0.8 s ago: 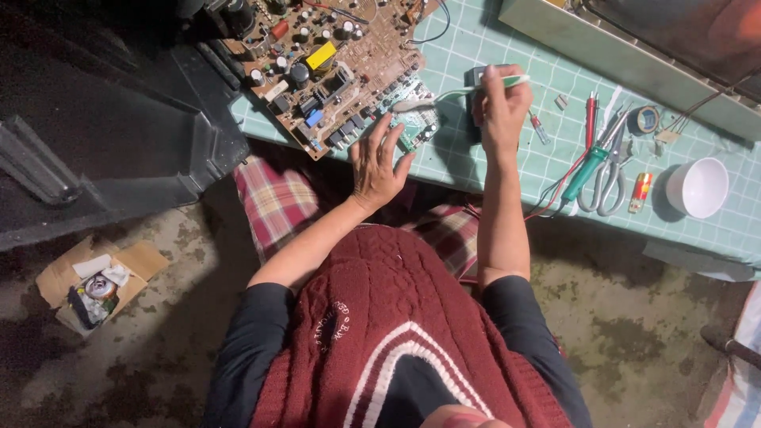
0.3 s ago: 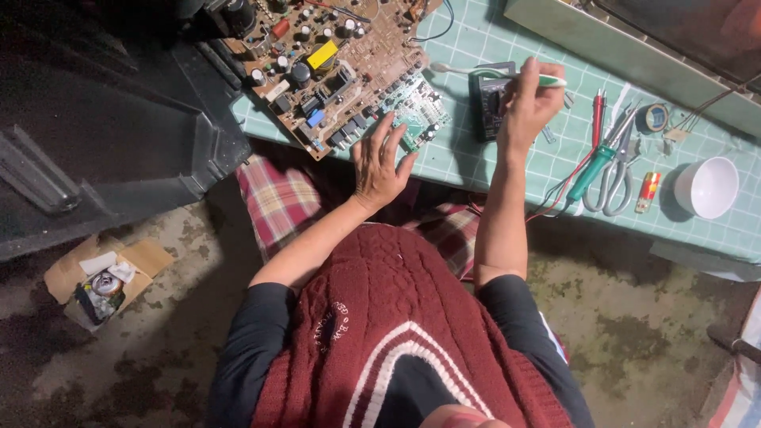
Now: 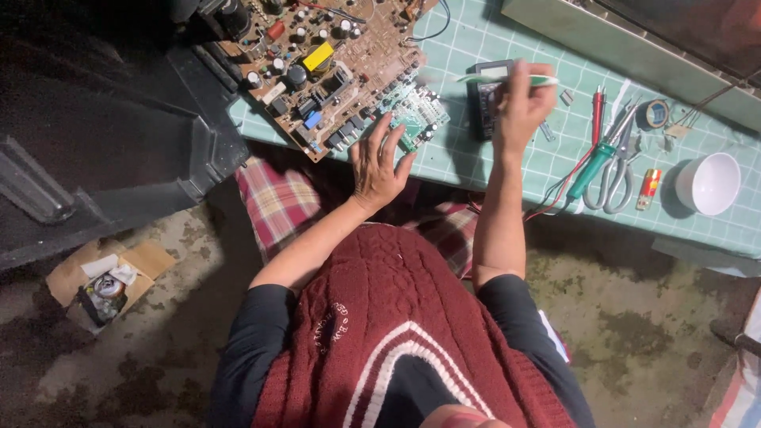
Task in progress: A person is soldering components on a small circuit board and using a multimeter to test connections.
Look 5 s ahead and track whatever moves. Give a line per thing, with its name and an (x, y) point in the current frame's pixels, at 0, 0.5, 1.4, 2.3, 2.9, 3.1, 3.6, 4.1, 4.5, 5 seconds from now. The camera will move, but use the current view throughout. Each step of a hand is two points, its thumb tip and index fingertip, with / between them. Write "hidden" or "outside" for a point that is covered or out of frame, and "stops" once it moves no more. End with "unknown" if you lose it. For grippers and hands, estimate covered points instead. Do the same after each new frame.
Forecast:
green and white toothbrush: (490, 78) (478, 81) (490, 88) (506, 90) (499, 116) (494, 115) (481, 146) (481, 160) (483, 161) (472, 155)
right hand: (521, 64)/(517, 74) (511, 71)/(507, 83) (524, 73)/(521, 84) (540, 81)/(536, 91) (536, 108)/(524, 119) (527, 111)/(516, 123) (513, 144)/(503, 155) (506, 169)/(497, 178) (511, 171)/(500, 179) (494, 165)/(485, 171)

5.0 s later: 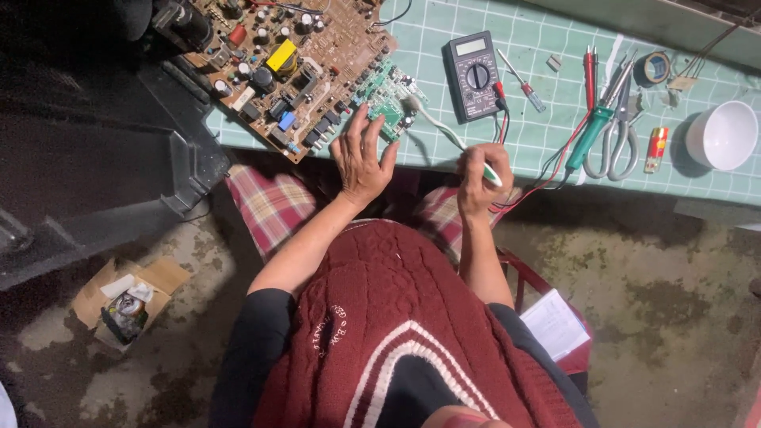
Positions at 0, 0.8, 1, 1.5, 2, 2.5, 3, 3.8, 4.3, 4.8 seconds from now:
green and white toothbrush: (454, 139) (474, 132) (451, 126) (475, 143) (460, 140) (475, 135) (478, 139) (463, 128) (437, 130) (422, 139)
right hand: (477, 147)/(470, 154) (498, 142)/(491, 146) (471, 133)/(466, 138) (504, 151)/(493, 153) (486, 152)/(479, 154) (505, 147)/(495, 149) (508, 147)/(497, 150) (499, 132)/(489, 137) (448, 141)/(449, 141) (427, 160)/(423, 163)

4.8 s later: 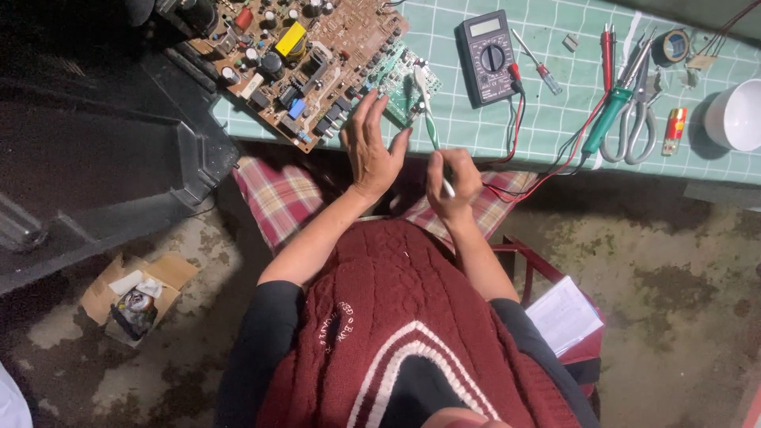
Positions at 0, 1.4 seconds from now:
green and white toothbrush: (432, 131) (419, 165)
right hand: (437, 153)/(433, 156) (424, 187)/(424, 189)

